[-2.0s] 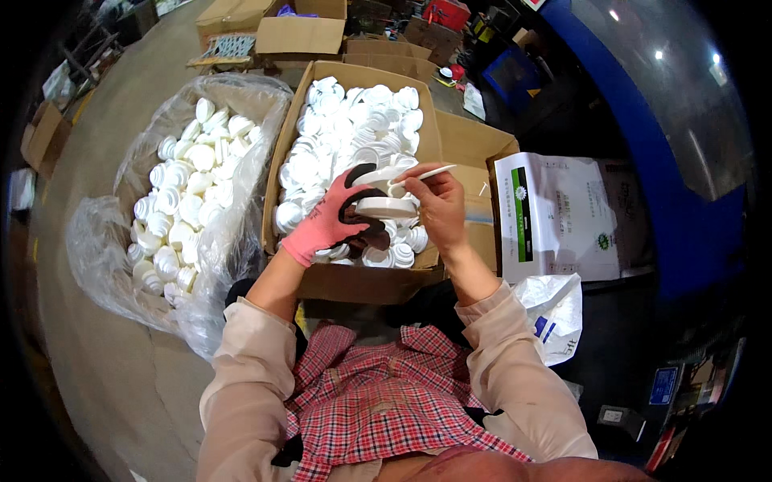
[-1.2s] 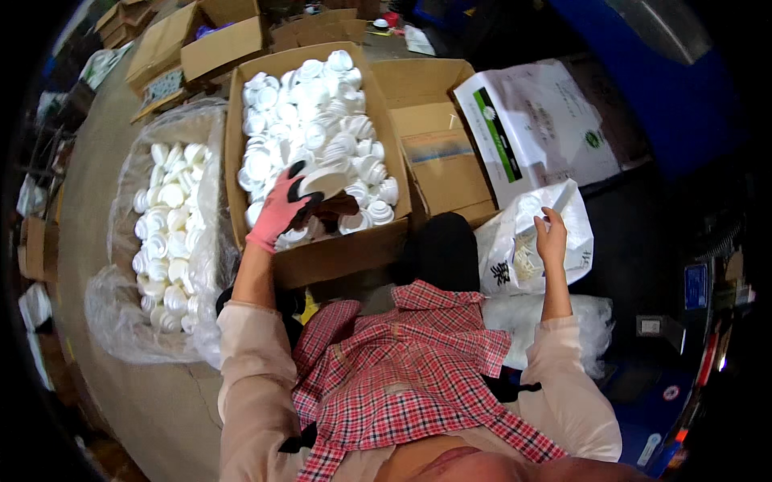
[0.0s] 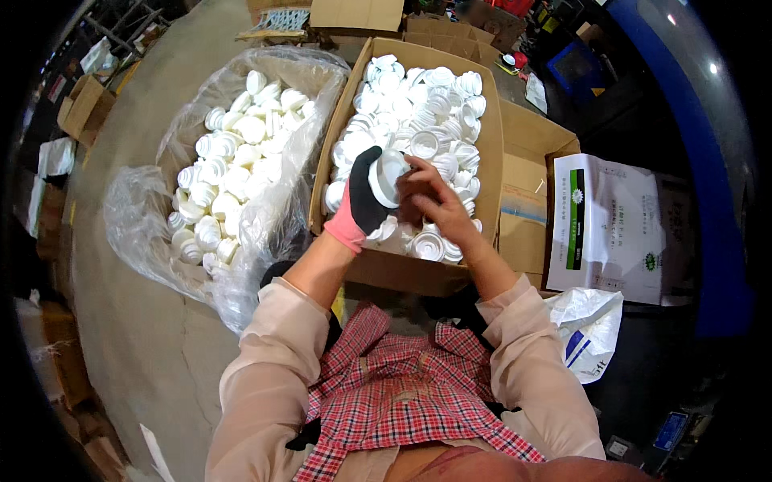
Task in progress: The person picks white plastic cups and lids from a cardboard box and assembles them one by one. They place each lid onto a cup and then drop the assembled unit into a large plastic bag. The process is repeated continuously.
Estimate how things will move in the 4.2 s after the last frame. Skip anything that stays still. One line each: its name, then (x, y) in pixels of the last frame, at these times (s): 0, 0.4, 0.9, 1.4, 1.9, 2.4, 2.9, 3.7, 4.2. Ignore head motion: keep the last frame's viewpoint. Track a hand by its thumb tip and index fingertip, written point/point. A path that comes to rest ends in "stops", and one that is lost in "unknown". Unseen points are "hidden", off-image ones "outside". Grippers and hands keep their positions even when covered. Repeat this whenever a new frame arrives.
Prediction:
brown cloth: (410, 202) (427, 200) (464, 203) (423, 229) (397, 195) (414, 195) (441, 198) (383, 232) (390, 249)
shallow white plastic cup: (388, 178) (389, 178) (412, 208) (400, 177) hidden hidden hidden hidden hidden
shallow white plastic cup: hidden hidden hidden hidden hidden (380, 165) (412, 182) (349, 151) (356, 155)
left hand: (400, 191)/(382, 153) (413, 187)/(404, 162) (428, 211)/(425, 182) (348, 155)/(348, 149) (371, 167)/(357, 155) (383, 165)/(377, 131) (398, 171)/(421, 177) (318, 142)/(345, 129) (314, 131)/(376, 126)
right hand: (421, 195)/(417, 181) (411, 217)/(407, 199) (436, 189)/(430, 173) (421, 226)/(412, 214) (402, 181)/(407, 171) (407, 191)/(414, 168) (417, 210)/(407, 194) (384, 234)/(379, 209) (424, 229)/(421, 214)

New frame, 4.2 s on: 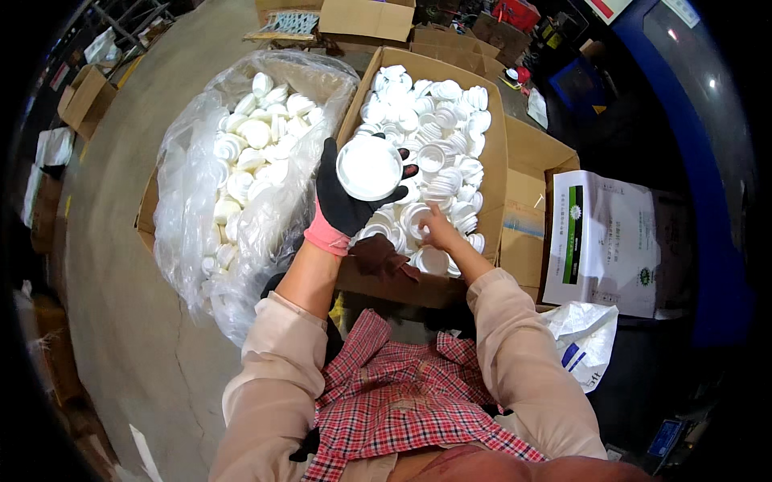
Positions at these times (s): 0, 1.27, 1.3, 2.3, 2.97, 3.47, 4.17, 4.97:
shallow white plastic cup: (368, 167) (418, 191) (417, 191) (447, 202) (421, 194) (342, 149) hidden hidden
white stepped plastic lid: (419, 221) (444, 194) (443, 195) (458, 204) (430, 190) (348, 145) hidden hidden
shallow white plastic cup: hidden hidden hidden hidden hidden hidden (347, 208) (391, 168)
left hand: (327, 141)/(389, 139) (431, 202)/(428, 163) (430, 202)/(428, 164) (437, 220)/(425, 189) (409, 182)/(423, 176) (335, 158)/(331, 139) (305, 148)/(321, 141) (360, 142)/(391, 138)
right hand: (425, 241)/(423, 226) (431, 221)/(449, 173) (431, 220)/(450, 173) (484, 172)/(460, 185) (423, 235)/(441, 169) (423, 217)/(432, 175) (344, 225)/(350, 210) (429, 217)/(436, 216)

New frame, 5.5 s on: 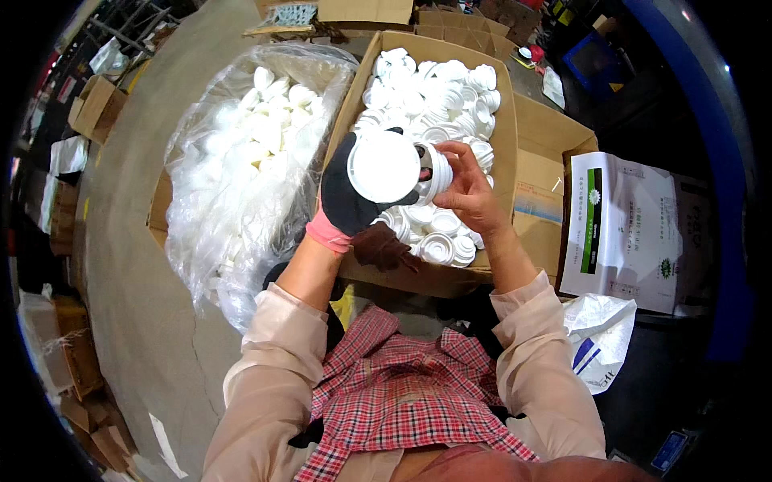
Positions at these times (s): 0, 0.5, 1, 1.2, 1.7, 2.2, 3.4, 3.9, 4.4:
shallow white plastic cup: (382, 166) (392, 176) (387, 168) (387, 170) (426, 178) (420, 186) (390, 205) hidden hidden
white stepped plastic lid: (434, 172) (409, 177) (407, 170) (409, 171) (436, 178) (425, 183) (393, 201) hidden hidden
large clear plastic bag: (251, 175) (251, 175) (251, 175) (251, 175) (251, 175) (251, 175) (244, 197) (246, 189) (246, 189)
left hand: (413, 194)/(394, 144) (406, 197)/(404, 143) (404, 183)/(395, 134) (402, 178)/(400, 132) (432, 193)/(425, 155) (403, 221)/(402, 169) (132, 275)/(126, 271) (179, 353)/(182, 349) (176, 284)/(169, 275)
right hand: (434, 201)/(438, 154) (409, 209)/(418, 156) (405, 203)/(420, 151) (405, 205)/(421, 152) (465, 151)/(442, 152) (410, 214)/(416, 158) (397, 210)/(395, 177) (235, 274)/(222, 247) (442, 216)/(439, 213)

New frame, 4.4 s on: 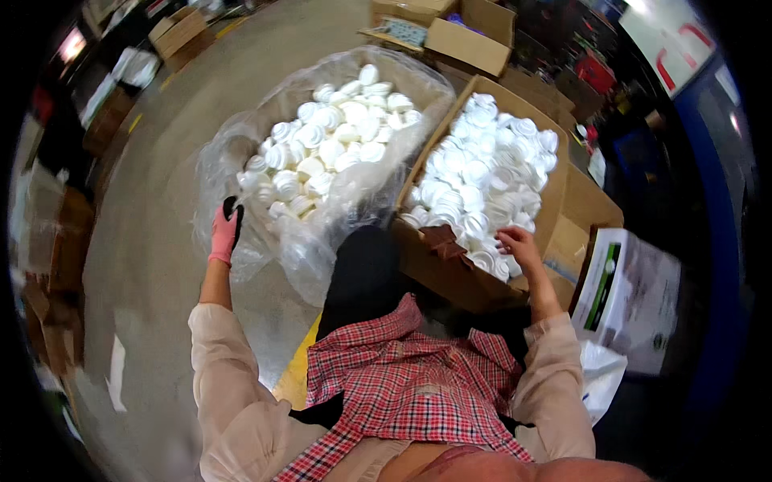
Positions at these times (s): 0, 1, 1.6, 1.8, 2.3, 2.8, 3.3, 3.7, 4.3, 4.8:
left hand: (239, 209)/(233, 199) (497, 264)/(501, 246) (475, 270)/(482, 253) (476, 265)/(482, 247) (478, 262)/(483, 244) (483, 258)/(484, 242) stops
right hand: (500, 235)/(497, 233) (500, 216)/(513, 202) (519, 149)/(537, 143) (513, 154)/(528, 143) (517, 171)/(519, 157) (506, 239)/(497, 227) (544, 155)/(535, 135) (544, 147)/(537, 139) (531, 143)/(546, 142) (523, 186)/(523, 165)

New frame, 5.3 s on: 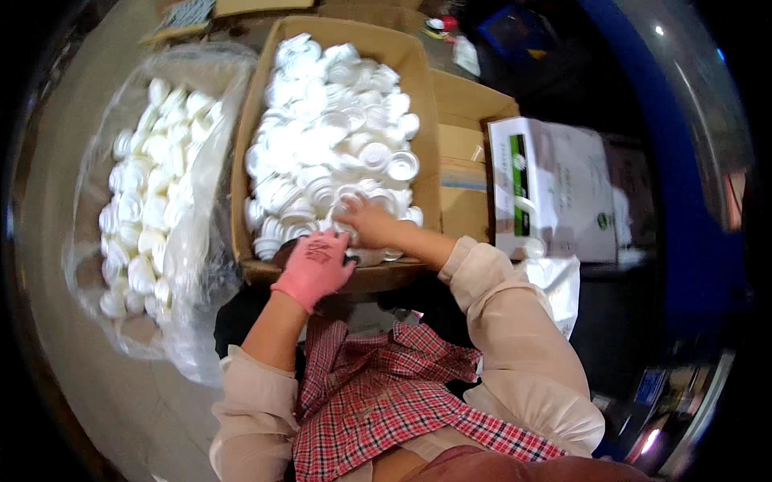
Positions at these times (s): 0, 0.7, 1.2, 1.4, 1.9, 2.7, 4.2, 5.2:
brown cloth: (287, 253) (287, 253) (287, 253) (287, 253) (287, 253) (287, 253) (312, 251) (333, 221)
shallow white plastic cup: hidden (467, 247) (453, 238) (432, 191) (455, 189) (328, 213) (257, 192) (336, 205)
left hand: (351, 264)/(341, 242) (328, 253)/(326, 226) (331, 271)/(336, 235) (337, 273)/(342, 236) (351, 281)/(351, 245) (312, 196)/(328, 183) (215, 168)/(256, 139) (319, 210)/(341, 189)
right hand: (352, 248)/(337, 217) (462, 236)/(471, 216) (444, 251)/(458, 230) (424, 205)/(437, 179) (444, 200)/(453, 175) (348, 233)/(361, 203) (313, 250)/(310, 241) (337, 241)/(328, 231)

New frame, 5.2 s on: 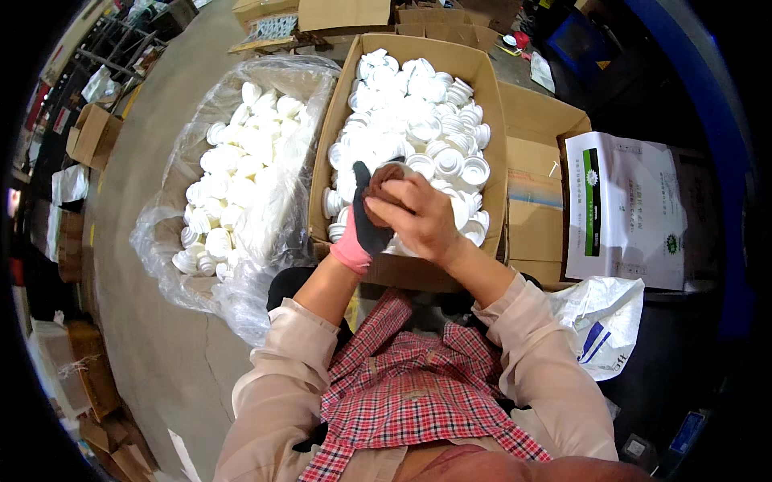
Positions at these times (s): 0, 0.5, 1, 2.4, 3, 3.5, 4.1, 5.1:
brown cloth: (386, 193) (463, 212) (437, 214) (375, 241) stops
shallow white plastic cup: (388, 178) (370, 196) hidden hidden hidden hidden hidden hidden
shallow white plastic cup: hidden hidden hidden (358, 159) (370, 178) (375, 178) (381, 178) (345, 159)
white stepped plastic lid: hidden hidden hidden (470, 210) (409, 176) (393, 179) (399, 179) (348, 154)
left hand: (378, 186)/(400, 173) (372, 198)/(369, 172) (394, 184)/(389, 170) (308, 149)/(368, 133) (391, 197)/(364, 157) (386, 189)/(381, 153) (392, 188)/(388, 149) (312, 169)/(333, 148)
right hand: (390, 212)/(380, 199) (457, 202)/(453, 190) (440, 210)/(436, 199) (469, 223)/(469, 214) (416, 203)/(414, 160) (399, 212)/(401, 159) (401, 212)/(402, 162) (432, 157)/(426, 155)

